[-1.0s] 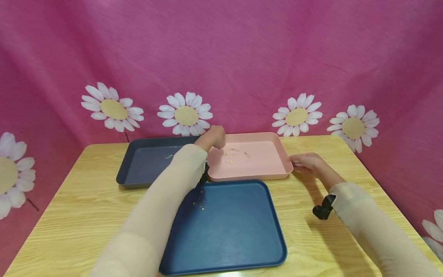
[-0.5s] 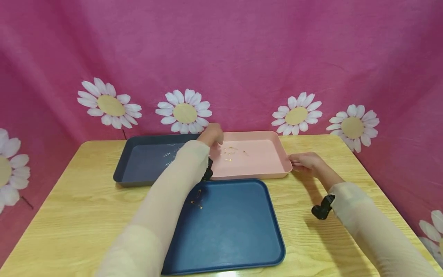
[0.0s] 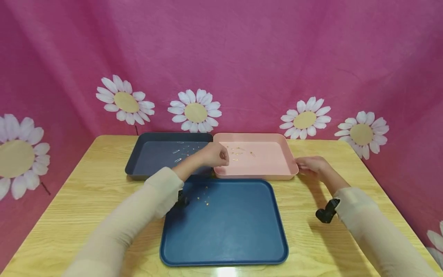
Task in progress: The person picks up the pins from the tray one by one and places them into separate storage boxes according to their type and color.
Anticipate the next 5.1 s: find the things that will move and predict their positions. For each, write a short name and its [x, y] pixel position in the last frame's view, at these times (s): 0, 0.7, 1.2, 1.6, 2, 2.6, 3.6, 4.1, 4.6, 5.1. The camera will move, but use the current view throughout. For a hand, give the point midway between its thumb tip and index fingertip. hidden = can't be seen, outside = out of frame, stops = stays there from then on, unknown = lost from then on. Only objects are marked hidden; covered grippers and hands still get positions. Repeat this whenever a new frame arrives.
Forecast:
small gold safety pin: hidden hidden [203, 202] [204, 201] [209, 197] [224, 184] hidden hidden hidden hidden
left hand: [230, 163] [204, 197] [201, 198] [204, 196] [209, 193] [223, 182] [244, 146] [243, 154] [239, 164] [224, 184]

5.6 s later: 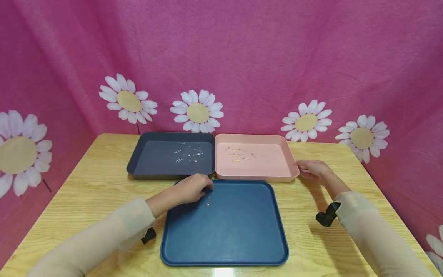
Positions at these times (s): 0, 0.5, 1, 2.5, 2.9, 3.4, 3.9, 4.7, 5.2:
small gold safety pin: hidden [204, 201] [202, 210] [233, 168] [229, 158] [231, 168] stops
left hand: [212, 189] [203, 198] [203, 207] [235, 166] [232, 155] [230, 152] [225, 166] [213, 199] [212, 201]

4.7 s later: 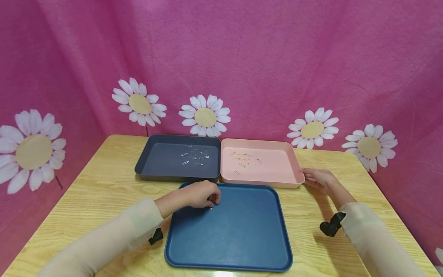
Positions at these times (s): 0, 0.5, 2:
small gold safety pin: [211, 209] [213, 210] [238, 191]
left hand: [218, 202] [217, 204] [237, 188]

